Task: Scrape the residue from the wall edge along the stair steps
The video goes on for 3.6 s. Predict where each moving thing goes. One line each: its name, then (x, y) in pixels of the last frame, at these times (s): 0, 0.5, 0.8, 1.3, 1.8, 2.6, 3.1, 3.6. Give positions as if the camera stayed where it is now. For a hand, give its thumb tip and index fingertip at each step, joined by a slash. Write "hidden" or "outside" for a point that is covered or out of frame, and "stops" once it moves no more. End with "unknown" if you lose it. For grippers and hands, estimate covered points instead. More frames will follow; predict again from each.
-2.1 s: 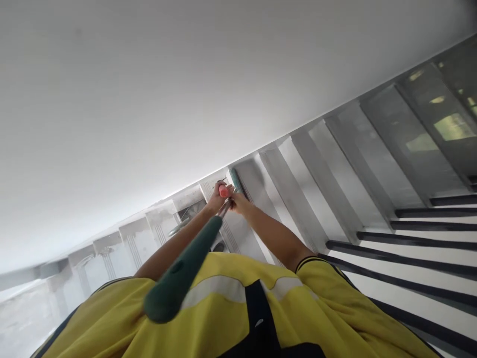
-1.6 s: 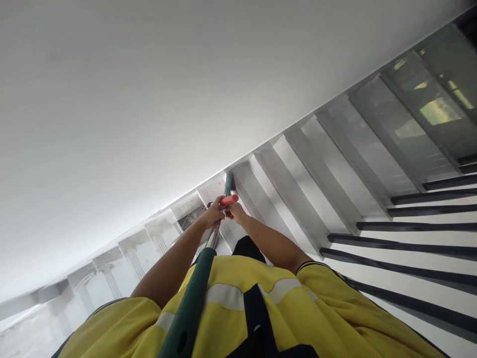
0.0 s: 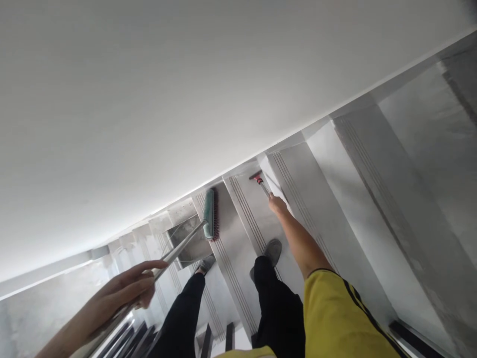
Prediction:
green broom with long metal handle: (170, 258) (149, 267) (134, 273) (111, 290) (110, 289) (103, 298) (91, 298) (93, 303)
red-handled scraper: (266, 192) (263, 204) (252, 190) (249, 205) (248, 194) (242, 212) (239, 210) (235, 209)
right hand: (270, 200)/(271, 197) (266, 209)/(267, 205) (256, 200)/(256, 197) (249, 204)/(250, 201) (249, 202)/(249, 201) (243, 211)/(243, 208) unknown

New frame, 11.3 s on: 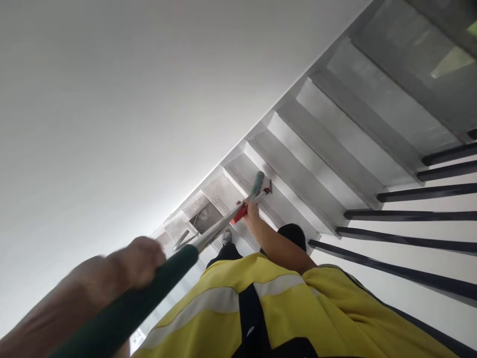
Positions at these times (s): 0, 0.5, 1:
green broom with long metal handle: (211, 234) (251, 206) (259, 221)
red-handled scraper: hidden (235, 189) (265, 206)
left hand: (78, 323)/(131, 296) (237, 268)/(222, 260) (194, 252)/(191, 264)

